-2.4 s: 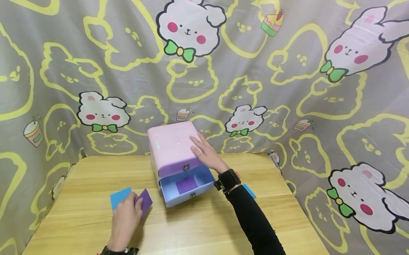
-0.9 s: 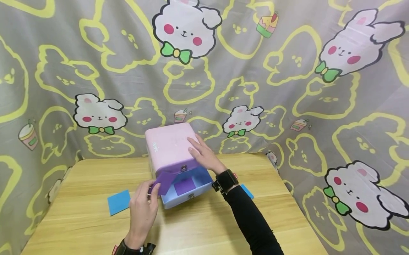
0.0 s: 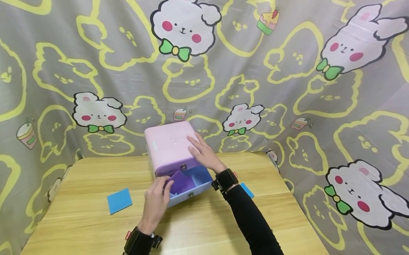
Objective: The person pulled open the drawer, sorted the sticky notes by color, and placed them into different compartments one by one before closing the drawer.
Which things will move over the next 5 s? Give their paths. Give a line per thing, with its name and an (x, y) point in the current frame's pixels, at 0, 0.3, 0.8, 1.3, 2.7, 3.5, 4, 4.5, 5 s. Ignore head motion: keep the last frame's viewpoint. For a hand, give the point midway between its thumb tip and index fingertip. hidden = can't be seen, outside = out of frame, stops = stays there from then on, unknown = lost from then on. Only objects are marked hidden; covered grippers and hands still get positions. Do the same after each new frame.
light blue drawer: (186, 188) (186, 188) (186, 188) (186, 188) (186, 188) (184, 188) (183, 183) (181, 179) (180, 176)
left hand: (171, 183) (172, 181) (178, 180) (176, 181) (192, 193) (192, 205) (190, 194) (186, 185) (185, 183)

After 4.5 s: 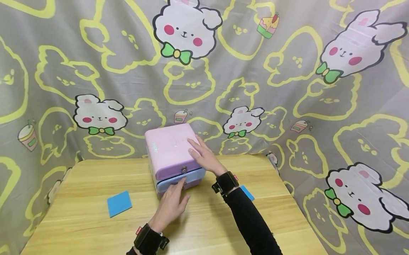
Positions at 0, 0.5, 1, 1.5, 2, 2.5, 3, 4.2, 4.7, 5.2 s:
purple drawer: (189, 186) (189, 186) (189, 186) (189, 186) (189, 186) (189, 186) (183, 187) (180, 187) (179, 187) (179, 192)
left hand: (186, 188) (185, 186) (184, 185) (185, 185) (185, 186) (186, 194) (183, 196) (181, 198) (180, 198) (183, 206)

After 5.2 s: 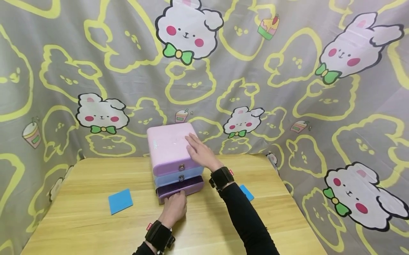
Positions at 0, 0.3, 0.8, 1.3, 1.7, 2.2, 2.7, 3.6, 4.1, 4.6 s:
purple drawer: (180, 190) (181, 192) (183, 197) stops
left hand: (183, 204) (185, 208) (189, 216) (191, 220) (191, 224) (195, 217) (163, 194) (131, 191) (120, 197) (117, 202)

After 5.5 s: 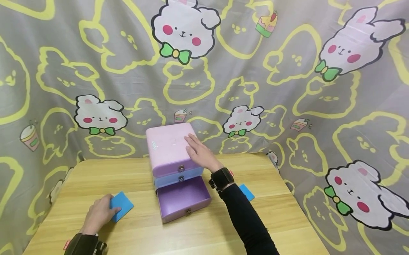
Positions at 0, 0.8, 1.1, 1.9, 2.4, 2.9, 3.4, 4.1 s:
blue sticky note pad: (121, 206) (127, 207) (132, 203) (149, 197) (163, 194) (173, 193) (177, 195) (179, 201)
left hand: (115, 205) (118, 203) (124, 203) (141, 201) (155, 198) (164, 197) (169, 195) (173, 197)

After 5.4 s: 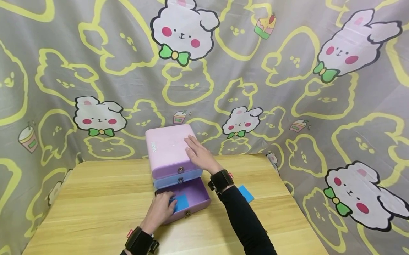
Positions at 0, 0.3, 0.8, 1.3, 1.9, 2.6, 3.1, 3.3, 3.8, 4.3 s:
left hand: (175, 200) (180, 195) (177, 181) (172, 163) stops

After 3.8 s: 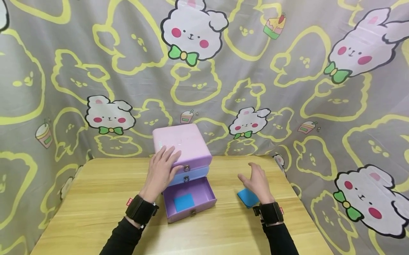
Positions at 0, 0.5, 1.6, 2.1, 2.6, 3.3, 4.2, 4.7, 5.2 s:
blue sticky note pad: (248, 198) (247, 198) (247, 197) (246, 198) (246, 188) (248, 176) (231, 162) (211, 169) (198, 177)
right hand: (245, 171) (248, 187) (249, 195) (251, 195) (252, 184) (254, 171) (239, 156) (218, 161) (202, 172)

